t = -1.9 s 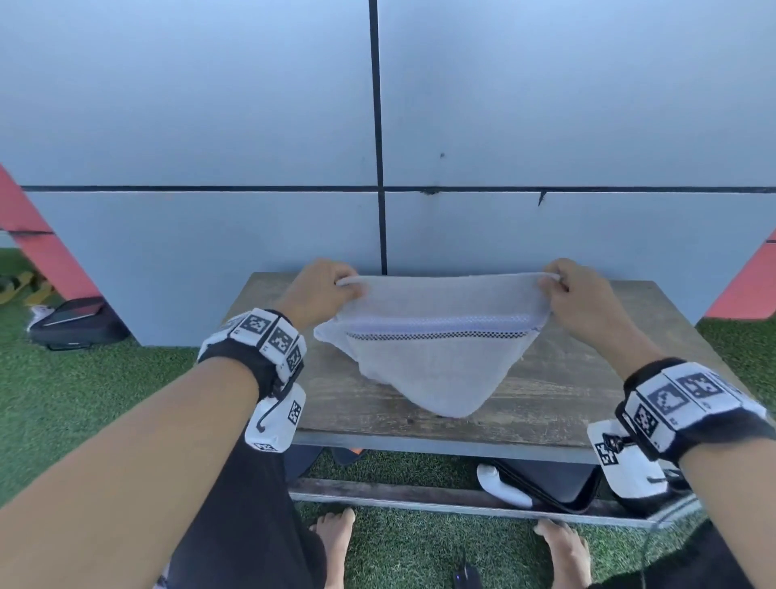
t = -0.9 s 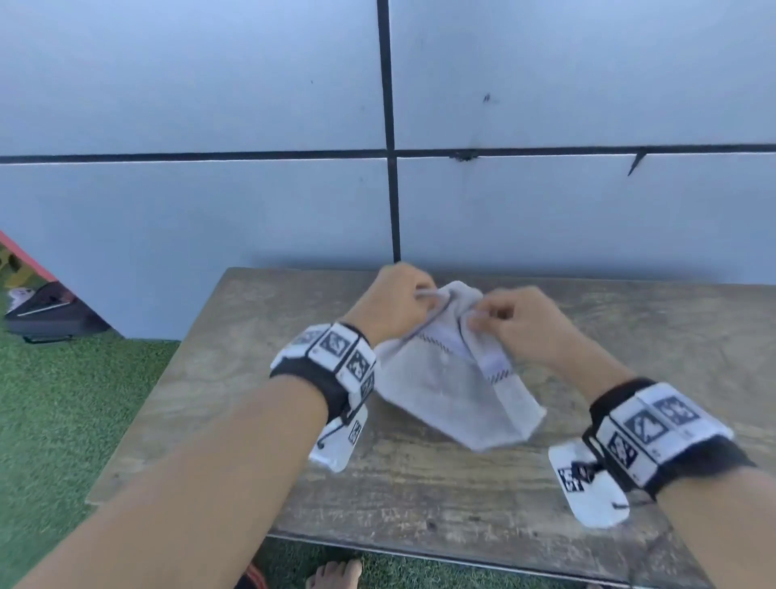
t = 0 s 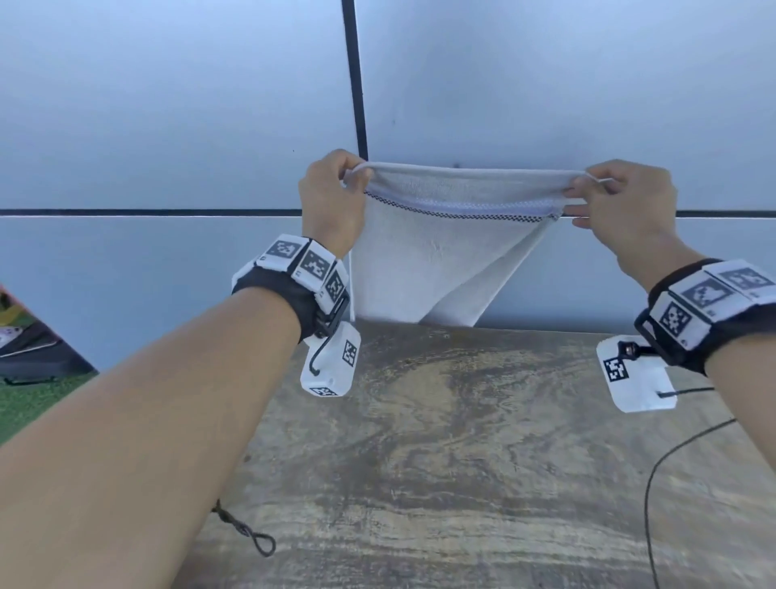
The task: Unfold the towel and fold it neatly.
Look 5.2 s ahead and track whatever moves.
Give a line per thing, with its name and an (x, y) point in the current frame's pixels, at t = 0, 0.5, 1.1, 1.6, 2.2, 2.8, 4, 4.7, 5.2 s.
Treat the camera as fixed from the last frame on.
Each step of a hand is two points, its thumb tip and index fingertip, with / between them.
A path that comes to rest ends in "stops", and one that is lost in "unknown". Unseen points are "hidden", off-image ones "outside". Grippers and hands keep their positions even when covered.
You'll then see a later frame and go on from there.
light grey towel with checkered stripe: (444, 237) (446, 287) (444, 359) (445, 508) outside (427, 480) (428, 489) (434, 526) (434, 534)
left hand: (363, 169)/(372, 182) (321, 224)/(317, 242) (289, 329)/(288, 345) (276, 462)/(269, 477) outside (316, 360)/(311, 372) (341, 404)/(327, 413) (326, 468)/(323, 474) (324, 491)/(304, 519)
right hand: (581, 179)/(574, 183) (571, 238)/(571, 256) (621, 334)/(617, 350) (670, 495)/(659, 519) outside (540, 374)/(553, 400) (499, 402)/(500, 409) (544, 458)/(546, 472) (537, 498)/(536, 508)

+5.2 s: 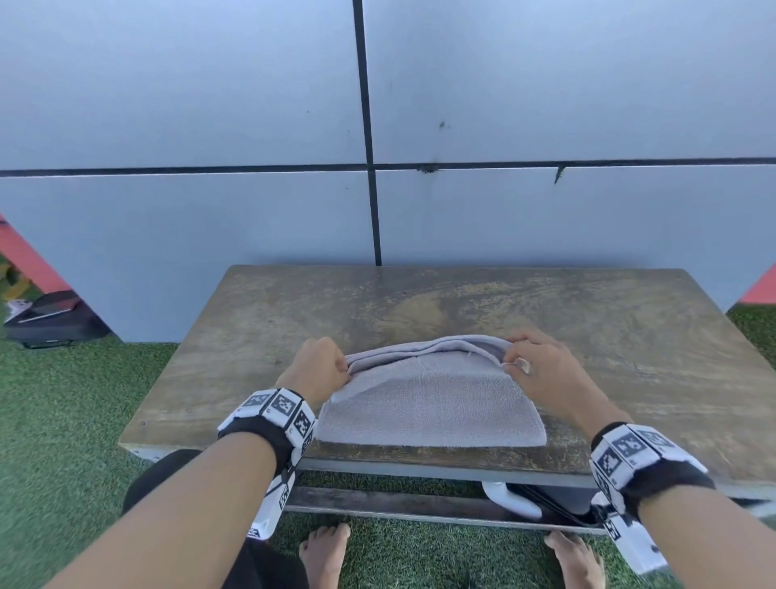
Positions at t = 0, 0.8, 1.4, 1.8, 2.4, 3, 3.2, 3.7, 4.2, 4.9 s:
light grey towel with checkered stripe: (430, 395) (428, 361) (444, 203) (426, 393) (424, 379) (428, 427) (426, 423) (421, 409) (423, 408) (428, 342)
left hand: (345, 374)/(333, 382) (333, 283)/(330, 294) (306, 157)/(310, 160) (322, 428)/(325, 425) (317, 375)/(315, 396) (324, 392)/(322, 420) (324, 383)/(314, 407) (328, 368)/(306, 383) (332, 360)/(323, 373) (342, 312)/(332, 308)
right hand: (507, 368)/(506, 374) (530, 292)/(529, 293) (597, 169)/(600, 171) (540, 438)/(546, 437) (535, 387)/(533, 395) (533, 397)/(532, 419) (523, 386)/(530, 403) (497, 358)/(503, 369) (498, 358)/(501, 361) (533, 312)/(534, 314)

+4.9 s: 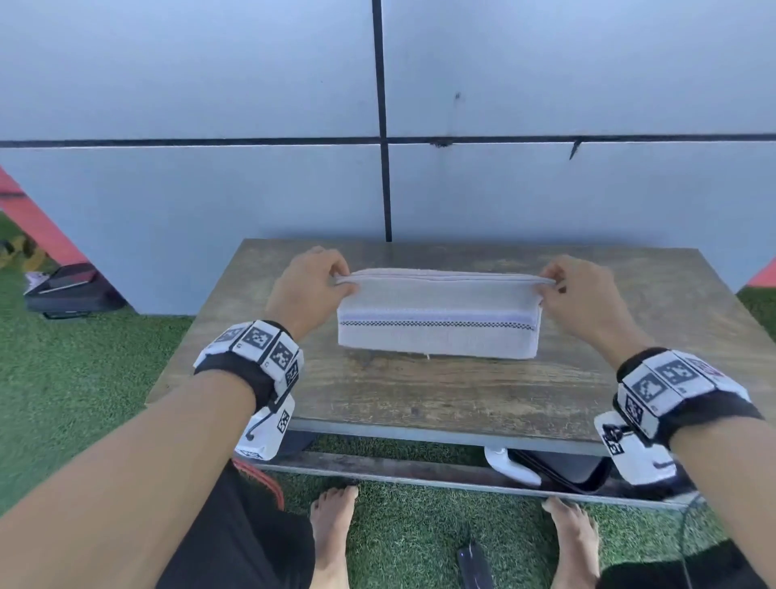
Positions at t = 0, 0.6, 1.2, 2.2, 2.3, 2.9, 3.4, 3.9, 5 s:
light grey towel with checkered stripe: (439, 313) (440, 344) (442, 347) (439, 345) (438, 345) (443, 346) (439, 347) (450, 367) (444, 360)
left hand: (356, 283)/(346, 279) (355, 362)/(337, 380) (359, 350)/(349, 346) (416, 337)/(407, 307) (410, 336)/(402, 307) (408, 337)/(393, 307) (409, 348)/(378, 333) (377, 432)/(416, 378) (419, 342)/(420, 344)
right hand: (543, 286)/(543, 288) (535, 366)/(544, 375) (538, 369)/(548, 356) (451, 342)/(462, 311) (454, 342)/(468, 310) (490, 340)/(505, 314) (467, 362)/(470, 363) (510, 418)/(487, 366) (482, 348)/(487, 366)

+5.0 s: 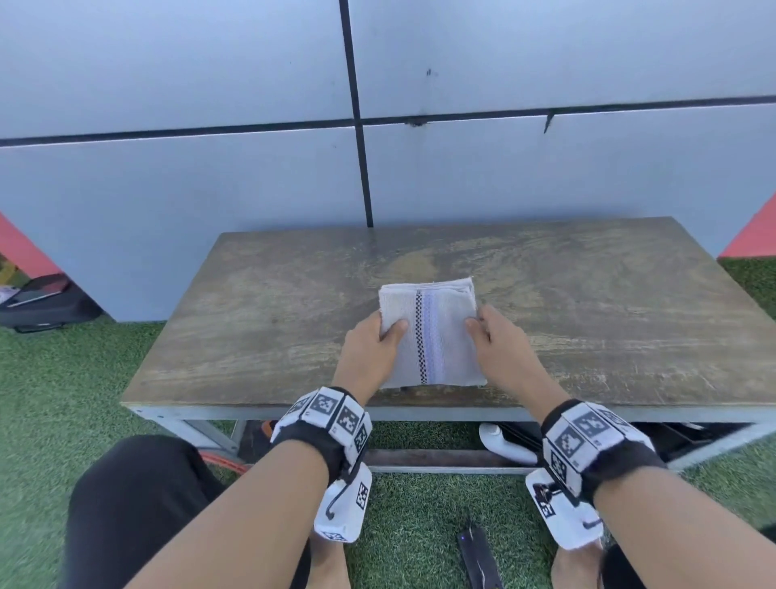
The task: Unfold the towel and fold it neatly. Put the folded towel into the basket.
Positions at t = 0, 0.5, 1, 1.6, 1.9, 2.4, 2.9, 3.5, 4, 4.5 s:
light grey towel with checkered stripe: (430, 334) (432, 336) (432, 333) (438, 333) (432, 334) (416, 328) (413, 333) (313, 242) outside (144, 574)
left hand: (404, 317)/(405, 321) (397, 305)/(392, 333) (398, 303)/(388, 333) (422, 310)/(424, 288) (395, 311)/(382, 316) (395, 322)/(369, 337) (385, 325)/(371, 338) (247, 199)/(305, 218) outside outside
right hand: (468, 319)/(474, 338) (469, 313)/(473, 333) (471, 309)/(474, 328) (478, 306)/(489, 321) (485, 319)/(499, 327) (450, 304)/(469, 312) (441, 312)/(457, 316) (335, 212)/(343, 215) outside (165, 534)/(168, 502)

